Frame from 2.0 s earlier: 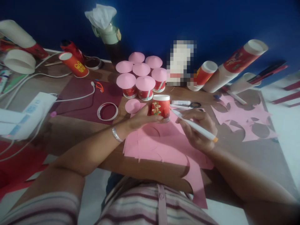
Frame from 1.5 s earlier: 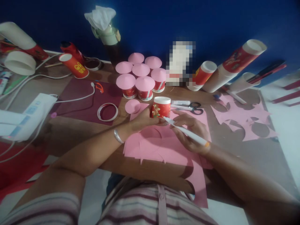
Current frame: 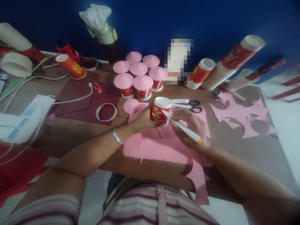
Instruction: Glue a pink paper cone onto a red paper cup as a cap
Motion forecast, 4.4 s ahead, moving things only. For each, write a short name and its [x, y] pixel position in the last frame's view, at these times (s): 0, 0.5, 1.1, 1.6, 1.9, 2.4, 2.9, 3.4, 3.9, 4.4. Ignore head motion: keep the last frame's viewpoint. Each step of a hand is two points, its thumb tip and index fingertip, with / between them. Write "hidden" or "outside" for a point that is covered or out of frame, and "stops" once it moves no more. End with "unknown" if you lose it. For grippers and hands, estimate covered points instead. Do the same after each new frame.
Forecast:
white marker pen with orange end: [183, 128] [185, 127] [188, 125] [190, 123] [190, 122] [188, 125] [188, 130] [178, 132] [177, 132] [176, 133]
left hand: [169, 126]/[166, 108] [169, 125]/[165, 107] [165, 123]/[164, 109] [164, 121]/[163, 115] [164, 120]/[164, 115] [163, 118]/[163, 111] [164, 118]/[161, 110] [169, 125]/[163, 104] [170, 125]/[163, 104] [168, 122]/[162, 106]
right hand: [170, 123]/[171, 121] [171, 122]/[172, 120] [173, 120]/[175, 119] [175, 118]/[176, 117] [175, 117]/[177, 115] [174, 120]/[176, 120] [174, 124]/[175, 125] [173, 127]/[166, 123] [172, 127]/[165, 124] [171, 129]/[164, 126]

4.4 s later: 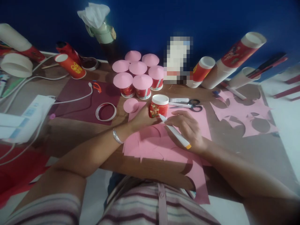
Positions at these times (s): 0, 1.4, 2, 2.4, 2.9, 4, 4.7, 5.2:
white marker pen with orange end: [176, 133] [182, 126] [182, 126] [184, 126] [182, 131] [180, 128] [180, 131] [175, 134]
left hand: [168, 121]/[161, 106] [163, 116]/[163, 109] [163, 116]/[163, 109] [163, 116]/[163, 109] [160, 113]/[163, 106] [168, 122]/[164, 104] [167, 120]/[161, 105] [168, 126]/[163, 103]
right hand: [170, 128]/[164, 125] [173, 121]/[171, 120] [173, 120]/[171, 120] [174, 120]/[172, 120] [173, 125]/[171, 123] [173, 123]/[169, 120] [172, 126]/[167, 124] [170, 128]/[164, 129]

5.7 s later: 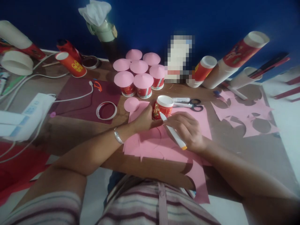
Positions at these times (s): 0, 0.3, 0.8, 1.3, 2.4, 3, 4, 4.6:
red paper cup with gold print: [163, 108] [162, 107] [160, 105] [159, 105] [158, 104] [157, 105] [159, 104] [160, 106]
white marker pen with orange end: [173, 132] [176, 131] [179, 129] [180, 127] [185, 120] [181, 127] [176, 132] [183, 132]
left hand: [169, 125]/[164, 103] [169, 123]/[164, 101] [168, 116]/[161, 105] [166, 117]/[161, 110] [163, 114]/[166, 101] [165, 116]/[163, 107] [160, 109]/[163, 105] [167, 119]/[162, 103]
right hand: [172, 127]/[161, 123] [173, 126]/[165, 123] [176, 123]/[167, 121] [177, 121]/[169, 118] [177, 118]/[175, 112] [175, 125]/[169, 120] [174, 131]/[165, 128] [172, 126]/[168, 123]

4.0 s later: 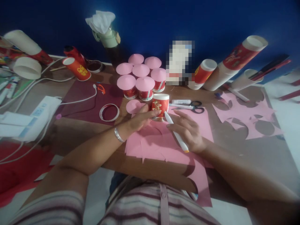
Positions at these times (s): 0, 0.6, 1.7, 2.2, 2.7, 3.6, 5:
white marker pen with orange end: [177, 134] [184, 133] [179, 128] [182, 126] [184, 124] [182, 128] [173, 130]
left hand: [162, 111]/[165, 107] [168, 120]/[163, 105] [166, 118]/[164, 105] [163, 116]/[164, 108] [164, 115]/[165, 110] [163, 115]/[163, 111] [170, 121]/[164, 104]
right hand: [175, 132]/[166, 129] [173, 128]/[169, 125] [175, 126]/[167, 118] [178, 123]/[170, 117] [176, 121]/[172, 114] [175, 125]/[170, 120] [173, 127]/[163, 120]

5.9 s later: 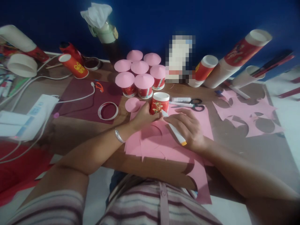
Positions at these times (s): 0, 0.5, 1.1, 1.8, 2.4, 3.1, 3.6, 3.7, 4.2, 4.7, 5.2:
white marker pen with orange end: [174, 129] [178, 127] [180, 124] [178, 130] [172, 130] [175, 127] [178, 127] [179, 126] [180, 124] [181, 124] [180, 127]
left hand: [166, 115]/[160, 103] [165, 112]/[161, 105] [166, 111]/[164, 106] [166, 113]/[160, 104] [169, 120]/[162, 101] [168, 115]/[161, 102] [165, 113]/[162, 104] [164, 113]/[161, 104] [165, 114]/[164, 106] [165, 114]/[163, 109] [165, 114]/[162, 105]
right hand: [174, 125]/[163, 118] [176, 123]/[166, 116] [177, 122]/[168, 114] [176, 125]/[167, 119] [174, 127]/[162, 121] [175, 123]/[165, 118] [177, 122]/[166, 116] [177, 122]/[167, 116] [177, 121]/[169, 114] [176, 121]/[169, 114] [176, 124]/[167, 118]

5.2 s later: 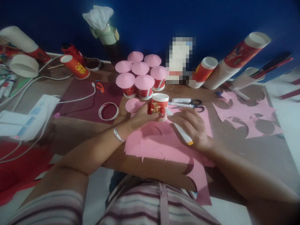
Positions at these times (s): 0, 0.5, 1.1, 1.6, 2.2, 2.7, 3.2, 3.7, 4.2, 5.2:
red paper cup with gold print: [159, 106] [160, 106] [160, 106] [160, 106] [160, 106] [160, 106] [161, 107] [163, 108] [165, 109] [158, 105]
white marker pen with orange end: [180, 128] [179, 128] [178, 130] [177, 131] [178, 131] [179, 131] [189, 113] [186, 108] [185, 106] [184, 109]
right hand: [176, 124]/[167, 119] [178, 124]/[167, 119] [177, 125]/[165, 121] [174, 127]/[164, 121] [175, 127]/[166, 123] [174, 129]/[164, 128] [182, 115]/[177, 112] [171, 117]/[178, 106] [171, 114]/[178, 104] [173, 114]/[175, 109]

